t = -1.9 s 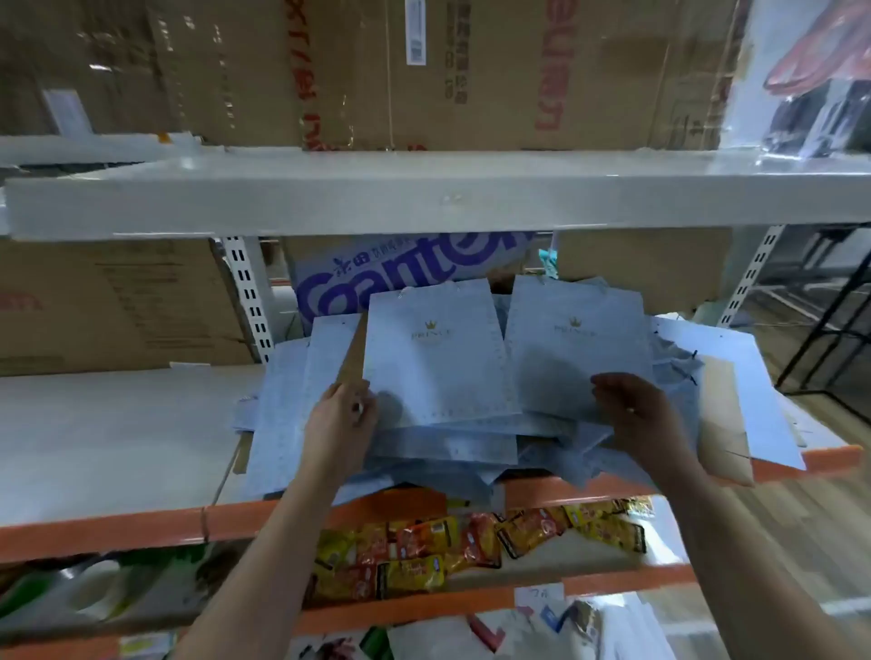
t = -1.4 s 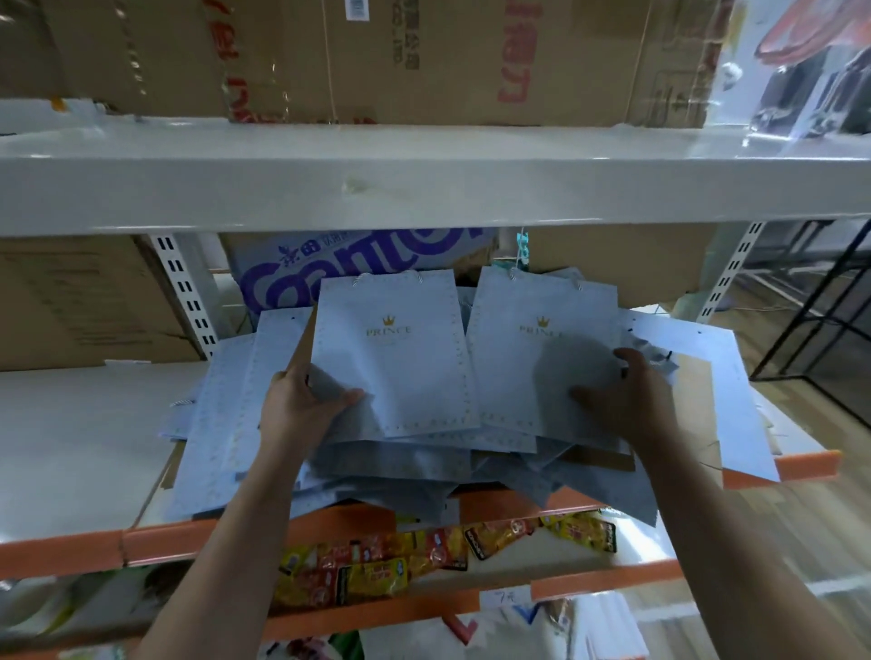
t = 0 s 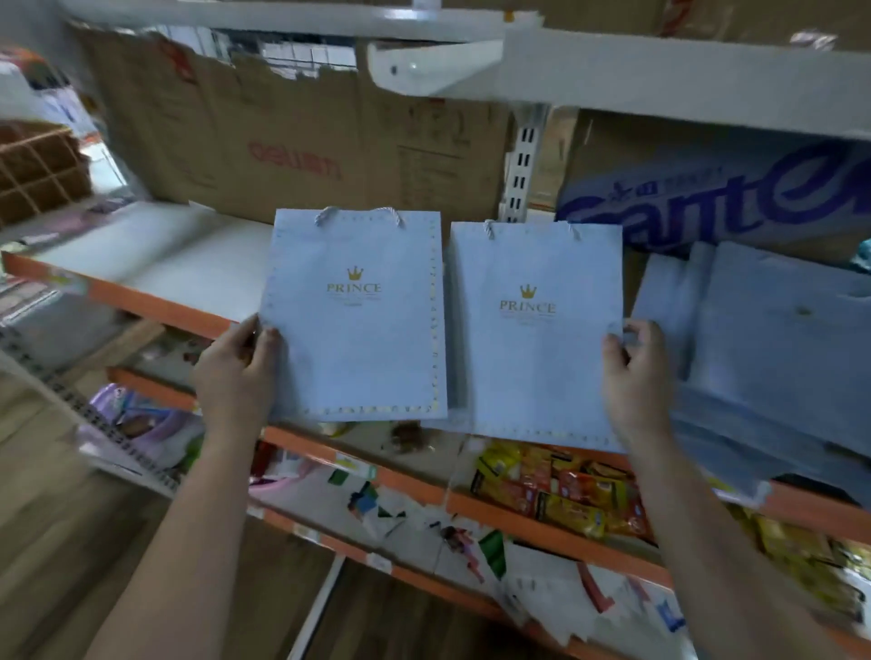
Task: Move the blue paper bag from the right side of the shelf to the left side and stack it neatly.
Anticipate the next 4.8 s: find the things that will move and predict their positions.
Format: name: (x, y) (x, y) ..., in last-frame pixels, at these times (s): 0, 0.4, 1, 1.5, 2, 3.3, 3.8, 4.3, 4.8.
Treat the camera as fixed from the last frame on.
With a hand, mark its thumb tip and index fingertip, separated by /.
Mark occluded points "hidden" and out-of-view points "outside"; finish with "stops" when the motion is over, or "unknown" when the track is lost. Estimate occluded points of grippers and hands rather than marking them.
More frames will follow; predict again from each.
light blue PRINCE paper bag: (355, 316) (251, 300) (197, 237) (154, 228) (151, 235) (135, 233) (137, 236) (193, 215) (193, 215)
light blue PRINCE paper bag: (536, 333) (409, 308) (317, 256) (249, 245) (208, 250) (217, 248) (226, 253) stops
left hand: (271, 326)/(270, 319) (176, 311)/(175, 305) (140, 241)/(141, 245) (114, 218)/(117, 224) (118, 227)/(106, 228) (113, 232)/(117, 237) (115, 238)/(115, 236) (159, 232)/(165, 238) (344, 274)/(358, 260)
right hand: (610, 332)/(618, 326) (464, 301)/(472, 297) (363, 249)/(365, 247) (296, 246)/(300, 243) (253, 252)/(258, 252) (241, 251)/(272, 252) (255, 261)/(282, 263) (263, 253)/(292, 256) (408, 298)/(430, 290)

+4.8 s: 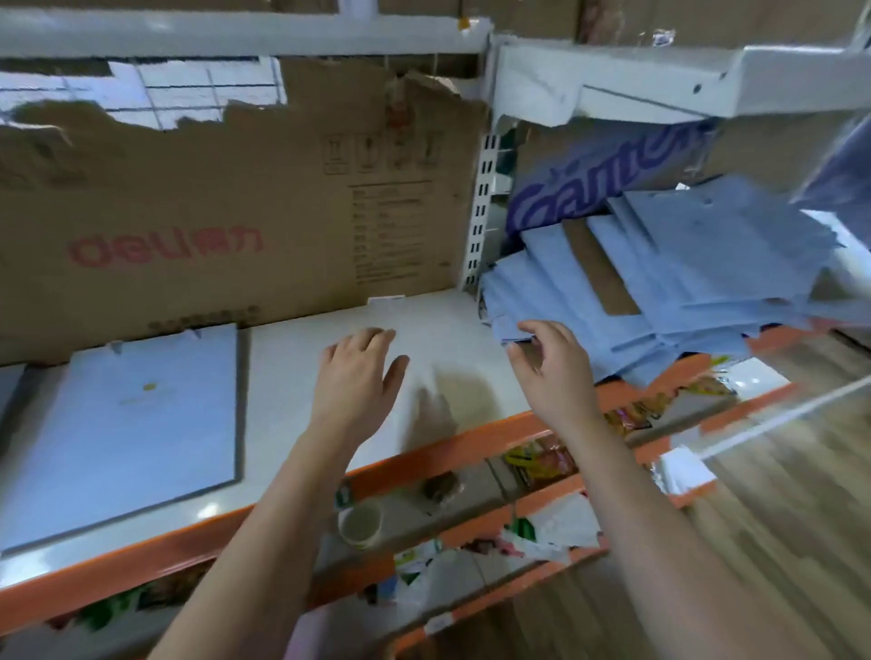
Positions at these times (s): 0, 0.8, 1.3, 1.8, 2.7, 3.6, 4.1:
light blue PRINCE paper bag without handle: hidden (648, 254) (648, 254) (681, 255) (619, 298) (282, 406) (86, 427)
light blue PRINCE paper bag with loose rope handle: hidden (721, 244) (709, 250) (737, 247) (643, 266) (382, 346) (255, 376)
left hand: (402, 355)/(390, 333) (673, 277)/(646, 267) (670, 251)/(640, 244) (698, 263)/(643, 253) (639, 311)/(605, 322) (250, 436)/(204, 446) (40, 453)/outside
right hand: (512, 344)/(517, 325) (765, 277)/(775, 269) (745, 252)/(770, 245) (782, 247)/(792, 241) (729, 244)/(712, 248) (446, 322)/(452, 322) (299, 346)/(314, 350)

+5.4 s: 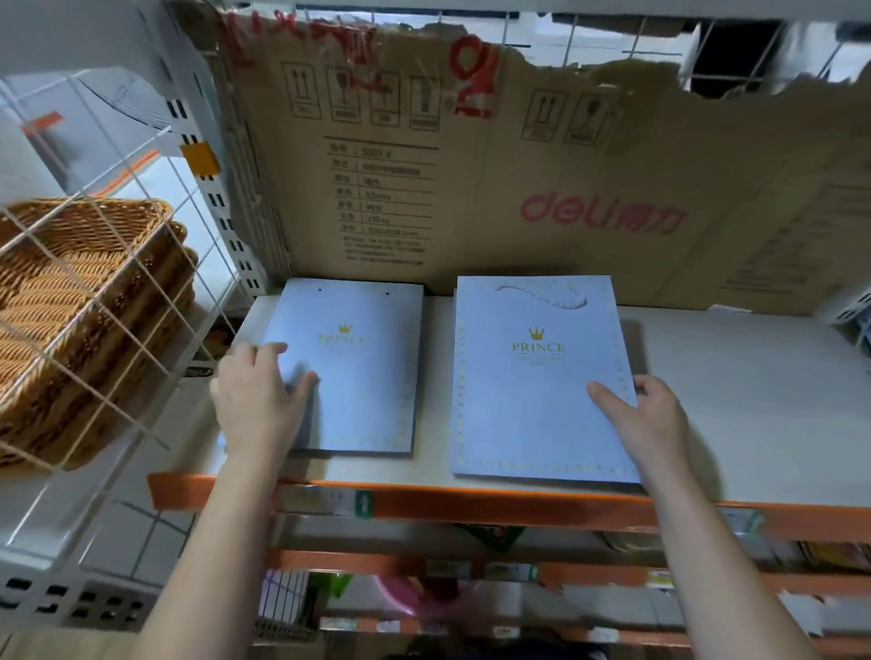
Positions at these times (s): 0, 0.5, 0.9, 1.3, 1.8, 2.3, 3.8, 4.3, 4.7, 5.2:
light blue PRINCE paper bag without handle: (340, 365) (328, 362) (326, 351) stops
light blue PRINCE paper bag with loose rope handle: (540, 374) (532, 371) (527, 372) (523, 363) stops
brown paper bag: outside outside outside outside outside outside outside outside (870, 365) (651, 380)
light blue PRINCE paper bag with taut handle: outside outside outside outside outside outside outside outside outside (755, 395)
left hand: (312, 376)/(278, 352) (390, 382)/(379, 367) (404, 378)/(390, 373) (605, 368)/(576, 352) outside outside outside outside outside (737, 396)/(702, 390)
right hand: (590, 383)/(610, 385) (576, 378)/(609, 382) (574, 382)/(620, 380) (753, 386)/(763, 379) outside outside outside outside outside outside

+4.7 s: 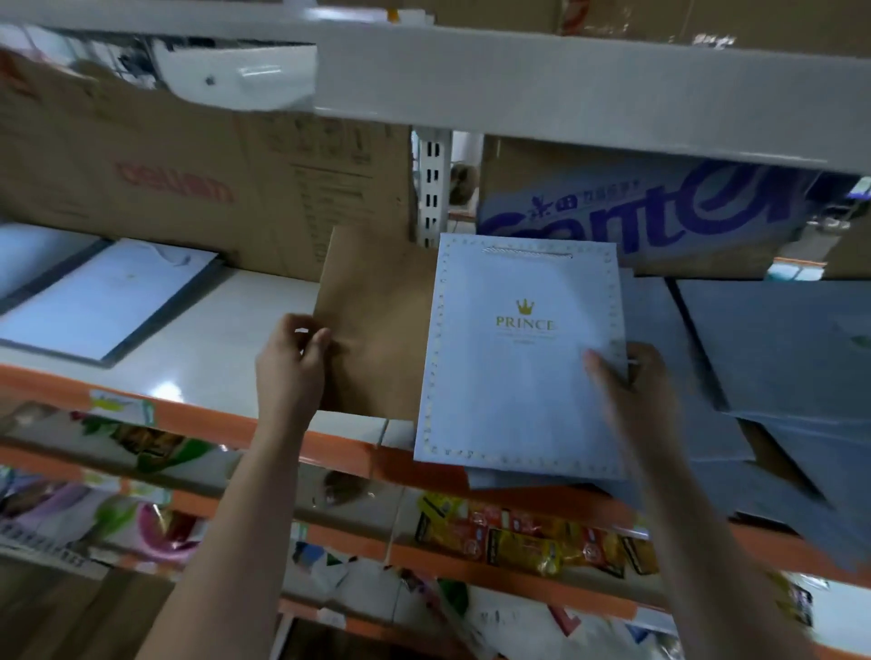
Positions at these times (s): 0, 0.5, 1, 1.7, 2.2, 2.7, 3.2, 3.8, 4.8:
brown paper bag: (377, 327) (242, 327) (258, 334) (274, 323) (300, 331) stops
light blue PRINCE paper bag with taut handle: (524, 354) (335, 352) (315, 376) (308, 365) (207, 326) (10, 270) outside outside hidden
left hand: (322, 324)/(318, 317) (175, 315)/(173, 313) (218, 329)/(194, 324) (230, 315)/(215, 315) (111, 308)/(108, 292) outside outside outside (298, 383)/(332, 356)
right hand: (587, 348)/(600, 358) (383, 349)/(402, 350) (366, 374)/(379, 381) (360, 364)/(383, 367) (272, 324)/(289, 325) (99, 276)/(101, 277) (1, 264)/(32, 265) outside/(32, 259) (365, 411)/(400, 390)

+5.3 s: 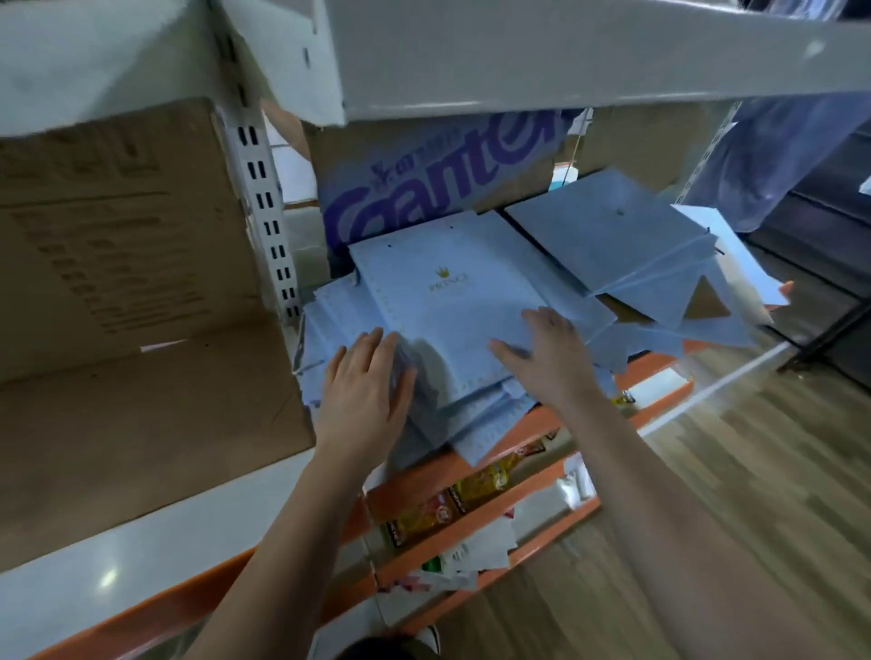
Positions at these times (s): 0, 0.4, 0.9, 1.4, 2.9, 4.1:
light blue PRINCE paper bag with rope handle: (347, 313) (347, 313) (347, 313) (403, 351) (93, 467) outside
light blue PRINCE paper bag without handle: (456, 302) (452, 314) (542, 282) (536, 298) (289, 388) outside
left hand: (411, 367)/(392, 339) (416, 315)/(395, 291) (445, 338)/(408, 316) (444, 360)/(383, 358) outside outside
right hand: (490, 340)/(522, 321) (482, 310)/(531, 278) (585, 271)/(601, 265) (582, 284)/(600, 273) (341, 358)/(365, 349) outside/(51, 445)

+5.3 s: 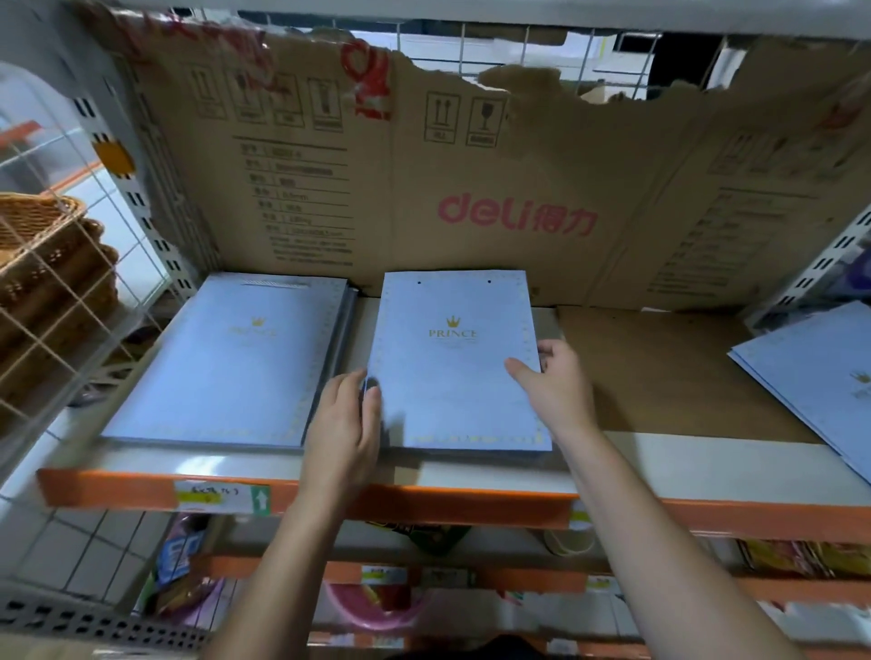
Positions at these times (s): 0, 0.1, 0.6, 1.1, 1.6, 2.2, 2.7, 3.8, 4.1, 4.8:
light blue PRINCE paper bag without handle: (456, 359) (455, 361) (453, 362) (426, 339) stops
light blue PRINCE paper bag with rope handle: (819, 381) (819, 381) (819, 381) (819, 381) (819, 381) (819, 381) (819, 381) (819, 381) (649, 404) (649, 413)
light blue PRINCE paper bag without handle: outside outside outside outside outside outside outside outside outside (870, 394)
left hand: (375, 388)/(372, 374) (380, 388)/(374, 371) (398, 389)/(388, 370) (659, 416)/(641, 403) outside outside outside outside outside outside/(833, 419)
right hand: (505, 357)/(523, 346) (501, 356)/(524, 347) (524, 357)/(544, 349) (780, 420)/(787, 405) outside outside outside outside outside outside

